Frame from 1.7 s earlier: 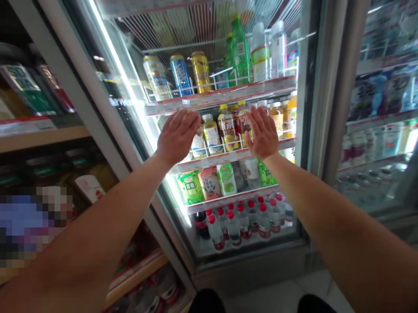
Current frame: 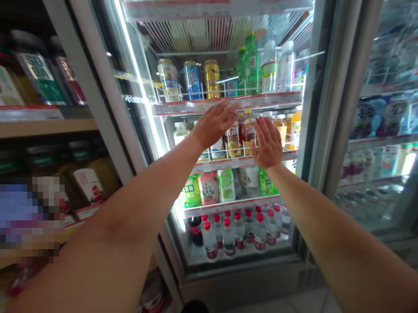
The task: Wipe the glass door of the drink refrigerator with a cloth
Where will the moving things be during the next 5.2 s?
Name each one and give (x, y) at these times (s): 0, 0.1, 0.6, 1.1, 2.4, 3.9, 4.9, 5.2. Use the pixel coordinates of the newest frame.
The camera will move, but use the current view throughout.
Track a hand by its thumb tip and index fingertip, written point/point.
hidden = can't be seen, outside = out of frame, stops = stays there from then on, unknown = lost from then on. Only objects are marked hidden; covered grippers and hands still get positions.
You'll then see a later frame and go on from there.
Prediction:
small beige patterned cloth: (228, 110) (226, 111) (214, 113) (218, 139) (154, 119) (222, 98) (191, 129) (164, 114)
left hand: (233, 124)/(244, 121) (228, 123)/(240, 116) (217, 133)/(228, 119) (220, 155)/(228, 139) (171, 133)/(157, 113) (231, 120)/(240, 100) (192, 138)/(198, 122) (173, 131)/(174, 110)

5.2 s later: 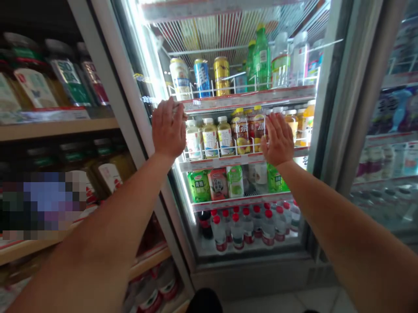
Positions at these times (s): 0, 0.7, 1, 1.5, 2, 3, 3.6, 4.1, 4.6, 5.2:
small beige patterned cloth: (178, 111) (174, 149) (184, 148) (212, 141) (248, 149) (251, 146) (211, 160) (188, 146) (184, 147) (176, 107)
left hand: (186, 127)/(187, 107) (180, 157)/(180, 143) (187, 155)/(189, 140) (214, 151)/(222, 136) (246, 155)/(259, 145) (250, 161)/(262, 150) (213, 169)/(222, 159) (192, 157)/(197, 142) (187, 153)/(186, 136) (186, 116)/(181, 98)
right hand: (262, 139)/(265, 117) (263, 138)/(265, 118) (263, 139)/(265, 117) (265, 137)/(265, 118) (272, 133)/(276, 114) stops

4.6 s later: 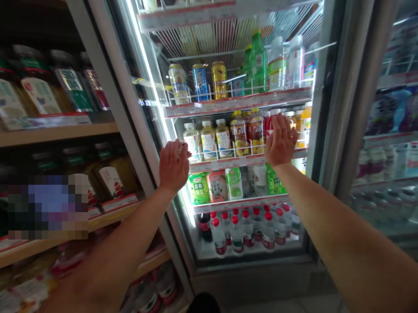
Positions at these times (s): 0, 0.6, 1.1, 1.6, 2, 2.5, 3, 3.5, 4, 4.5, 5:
small beige patterned cloth: (182, 150) (174, 111) (193, 98) (208, 104) (237, 98) (250, 113) (251, 123) (247, 121) (263, 92) (282, 103) (283, 139)
left hand: (185, 155)/(184, 139) (183, 120)/(178, 103) (201, 116)/(203, 97) (216, 121)/(221, 104) (243, 120)/(254, 103) (252, 128)/(263, 111) (246, 135)/(260, 116) (241, 130)/(245, 111) (242, 131)/(248, 110) (232, 133)/(241, 115) (191, 175)/(188, 159)
right hand: (270, 137)/(272, 117) (271, 137)/(272, 117) (271, 137)/(273, 117) (271, 137)/(272, 117) (271, 137)/(272, 118) (271, 136)/(272, 117) (272, 137)/(272, 119) (236, 139)/(228, 123) (264, 104)/(254, 91) (270, 122)/(268, 104) (271, 152)/(276, 135)

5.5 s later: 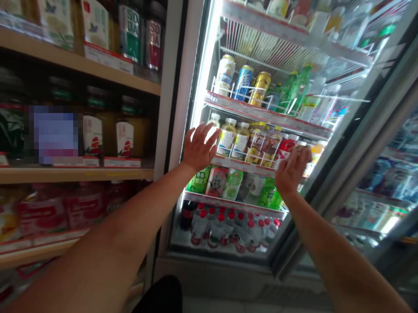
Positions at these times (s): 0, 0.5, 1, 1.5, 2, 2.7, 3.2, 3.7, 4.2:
small beige patterned cloth: (301, 155) (258, 155) (241, 161) (249, 141) (252, 148) (270, 150) (271, 155) (252, 171) (253, 172)
left hand: (214, 148)/(218, 133) (216, 146)/(222, 128) (216, 146)/(221, 128) (216, 146)/(221, 129) (216, 146)/(221, 129) (216, 146)/(221, 129) (216, 146)/(220, 129) (235, 144)/(224, 126) (235, 144)/(224, 125)
right hand: (282, 162)/(292, 148) (261, 164)/(257, 151) (246, 170)/(234, 164) (241, 160)/(233, 148) (244, 166)/(235, 154) (260, 168)/(255, 155) (260, 171)/(259, 157) (255, 179)/(249, 168) (255, 182)/(246, 173)

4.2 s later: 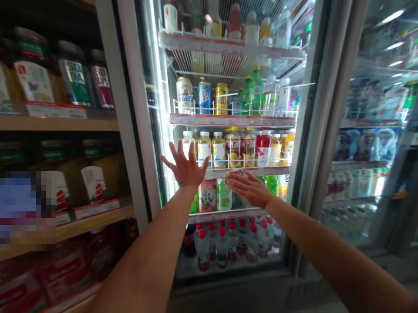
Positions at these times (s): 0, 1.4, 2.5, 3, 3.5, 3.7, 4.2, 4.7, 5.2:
small beige patterned cloth: (234, 178) (279, 156) (217, 116) (241, 142) (259, 139) (284, 140) (277, 158) (238, 187) (211, 191)
right hand: (240, 187)/(227, 181) (267, 169)/(267, 154) (224, 127)/(210, 116) (248, 153)/(233, 145) (262, 152)/(251, 144) (277, 148)/(275, 132) (273, 169)/(270, 156) (247, 194)/(233, 190) (219, 200)/(205, 198)

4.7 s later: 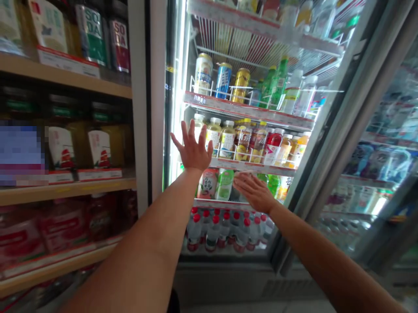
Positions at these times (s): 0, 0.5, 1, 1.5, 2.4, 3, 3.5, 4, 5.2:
small beige patterned cloth: (242, 180) (214, 178) (223, 178) (244, 179) (228, 129) (214, 116) (256, 110) (295, 105) hidden
right hand: (249, 188)/(236, 181) (220, 189)/(207, 184) (231, 186)/(216, 182) (252, 186)/(237, 183) (233, 143)/(221, 129) (217, 134)/(203, 120) unknown

